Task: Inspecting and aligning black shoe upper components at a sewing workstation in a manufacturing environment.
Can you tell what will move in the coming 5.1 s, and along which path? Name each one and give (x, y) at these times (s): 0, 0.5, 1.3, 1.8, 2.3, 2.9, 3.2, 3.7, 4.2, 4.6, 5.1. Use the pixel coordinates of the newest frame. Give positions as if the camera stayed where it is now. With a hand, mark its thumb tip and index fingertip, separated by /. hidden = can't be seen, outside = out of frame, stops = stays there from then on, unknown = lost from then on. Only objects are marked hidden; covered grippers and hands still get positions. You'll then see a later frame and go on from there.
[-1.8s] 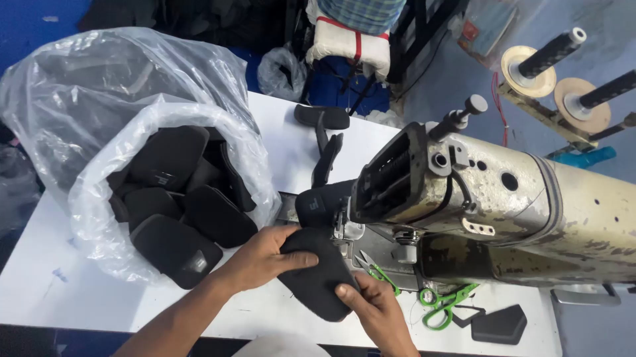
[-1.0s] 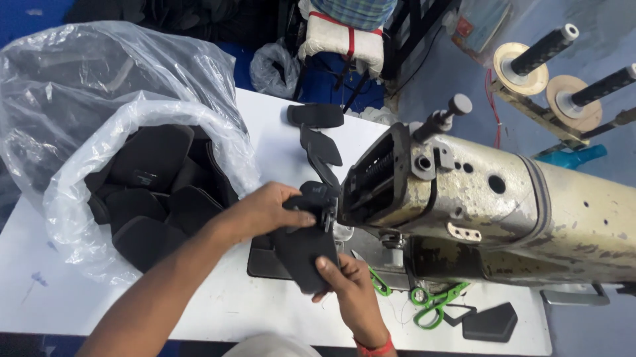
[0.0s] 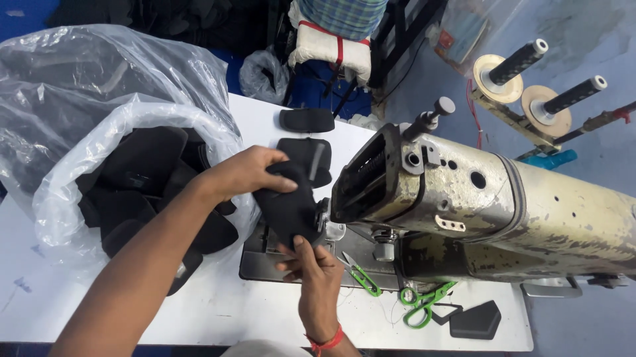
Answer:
black shoe upper piece: (290, 206) (270, 231) (286, 227) (293, 210) (298, 213) stops
black shoe upper piece: (209, 228) (209, 228) (209, 228) (209, 228) (209, 228) (209, 228) (128, 247) (138, 252) (235, 304) (273, 307) (290, 272)
left hand: (293, 192)/(293, 180) (254, 233)/(259, 220) (276, 244)/(281, 240) (282, 213)/(279, 207) (208, 163)/(205, 162) (209, 175)/(201, 166) (198, 239)/(210, 223) (180, 223)/(192, 209) (251, 282)/(238, 254) (283, 287)/(281, 272) (283, 268)/(287, 256)
right hand: (302, 240)/(292, 250) (301, 243)/(289, 252) (296, 264)/(293, 274) (272, 273)/(263, 281) outside outside (199, 355)/(203, 345) (248, 319)/(255, 319) (295, 296)/(290, 277) (308, 296)/(313, 262) (314, 295)/(319, 286)

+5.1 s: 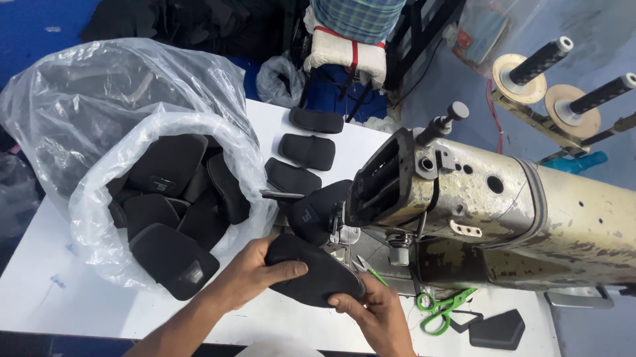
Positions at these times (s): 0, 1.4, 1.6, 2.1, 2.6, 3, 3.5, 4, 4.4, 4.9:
black shoe upper piece: (313, 272) (324, 239) (322, 236) (323, 204) (299, 220) (305, 245) (310, 226) (315, 209) (322, 203) (322, 203)
left hand: (303, 270)/(307, 257) (320, 214)/(318, 213) (323, 218)/(326, 211) (325, 190)/(326, 182) (287, 219)/(290, 206) (292, 263)/(299, 250) (304, 242)/(307, 237) (307, 224)/(304, 217) (249, 206)/(238, 193) (181, 261)/(152, 236)
right hand: (333, 298)/(338, 289) (333, 254)/(322, 265) (328, 254)/(315, 264) (315, 238)/(302, 243) (333, 238)/(318, 247) (333, 247)/(324, 247) (324, 264)/(318, 272) (317, 255)/(310, 268) (321, 280)/(314, 282) (317, 295)/(313, 300)

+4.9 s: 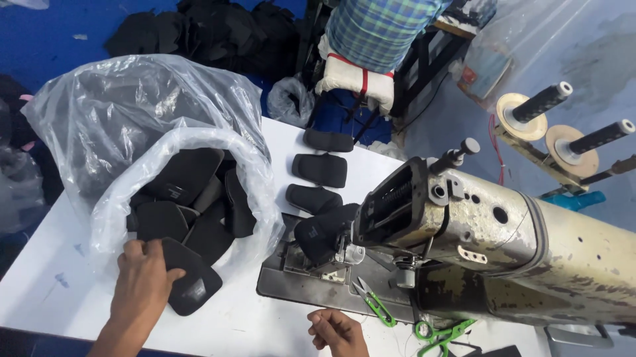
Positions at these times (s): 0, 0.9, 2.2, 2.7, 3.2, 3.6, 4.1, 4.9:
black shoe upper piece: (184, 276) (332, 301) (336, 258) (335, 255) (334, 229) (317, 224) (305, 253) (322, 239)
left hand: (183, 274)/(156, 247) (304, 299)/(307, 256) (337, 244)/(332, 240) (335, 234)/(329, 232) (341, 213)/(340, 204) (316, 215)/(312, 205) (289, 257)/(295, 249) (315, 252)/(318, 253)
right hand: (315, 316)/(311, 320) (339, 312)/(344, 290) (349, 276)/(341, 284) (342, 270)/(330, 281) (324, 255)/(312, 260) (334, 259)/(322, 269) (332, 260)/(322, 266) (337, 270)/(328, 278)

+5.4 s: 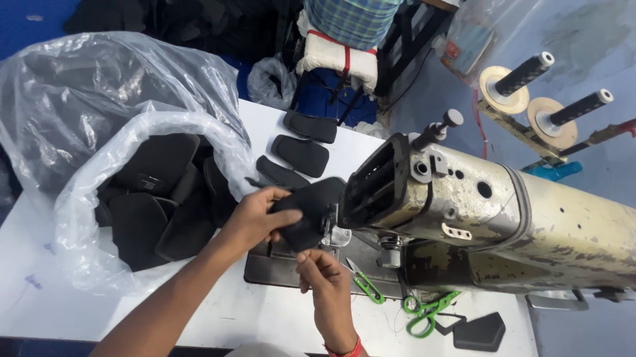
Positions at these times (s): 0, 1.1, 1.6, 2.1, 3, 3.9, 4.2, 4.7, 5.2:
black shoe upper piece: (308, 212) (319, 205) stops
black shoe upper piece: (188, 226) (294, 256) (310, 287) (313, 285) (313, 258) (312, 229) (310, 213) (290, 231) (303, 255)
left hand: (298, 214)/(294, 202) (285, 313)/(283, 281) (310, 286)/(307, 268) (308, 272)/(308, 261) (317, 234)/(314, 234) (327, 204)/(328, 198) (317, 192)/(314, 185) (278, 228)/(277, 219) (296, 278)/(301, 270)
right hand: (303, 255)/(299, 266) (304, 282)/(287, 265) (314, 301)/(331, 259) (356, 291)/(337, 272) (331, 268)/(323, 275) (312, 249)/(299, 256) (312, 245)/(300, 253) (324, 245)/(311, 257) (328, 257)/(320, 256)

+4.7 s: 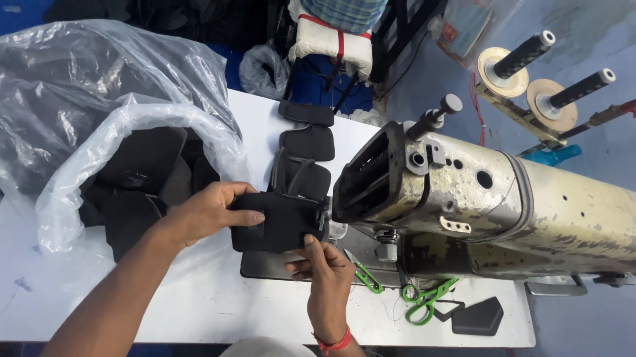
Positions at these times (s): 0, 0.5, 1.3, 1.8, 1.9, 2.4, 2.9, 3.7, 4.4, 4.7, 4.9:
black shoe upper piece: (277, 223) (291, 247) (296, 218) (306, 205) stops
black shoe upper piece: (204, 177) (204, 177) (204, 177) (204, 177) (207, 193) (247, 264) (287, 270) (305, 255) (300, 230) (302, 227) (305, 223)
left hand: (263, 221)/(264, 212) (282, 271)/(289, 263) (291, 244)/(292, 238) (214, 187)/(198, 173) (212, 207)/(183, 182) (226, 267)/(243, 247) (278, 274)/(289, 245) (302, 249)/(303, 236) (307, 208)/(311, 203) (309, 207)/(316, 199) (314, 205)/(319, 197)
right hand: (311, 237)/(298, 250) (315, 250)/(308, 248) (309, 256)/(308, 270) (296, 275)/(294, 281) (292, 275)/(290, 281) (306, 274)/(276, 273) (312, 300)/(313, 278) (323, 278)/(324, 275) (307, 253)/(296, 261) stops

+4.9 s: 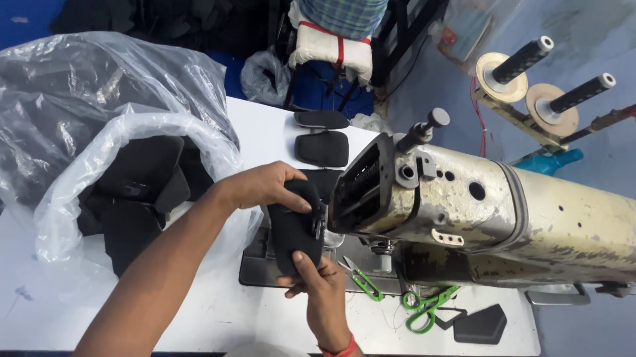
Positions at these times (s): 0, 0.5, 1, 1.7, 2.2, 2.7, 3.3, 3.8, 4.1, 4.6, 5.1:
black shoe upper piece: (296, 228) (286, 206) (266, 238) (286, 234) (285, 223) (300, 216) (300, 216) (300, 216) (300, 216) (300, 216) hidden
black shoe upper piece: (142, 171) (142, 171) (142, 171) (142, 171) (142, 171) (140, 166) (267, 294) (298, 276) (298, 288) (305, 259) (299, 248)
left hand: (306, 209)/(312, 201) (287, 194)/(294, 184) (253, 241)/(264, 227) (278, 252)/(285, 247) (278, 242)/(284, 236) (149, 173)/(111, 146) (254, 292)/(255, 274) (284, 268)/(288, 264) (292, 278)/(293, 266) (300, 238)/(298, 241) (305, 222)/(303, 225)
right hand: (300, 253)/(290, 261) (301, 244)/(289, 254) (299, 248)/(286, 256) (299, 266)/(296, 265) (294, 260)/(287, 272) (282, 283)/(277, 286) (288, 305)/(294, 267) (326, 283)/(326, 264) (328, 294)/(314, 286) (322, 268)/(315, 278) (318, 261)/(307, 274)

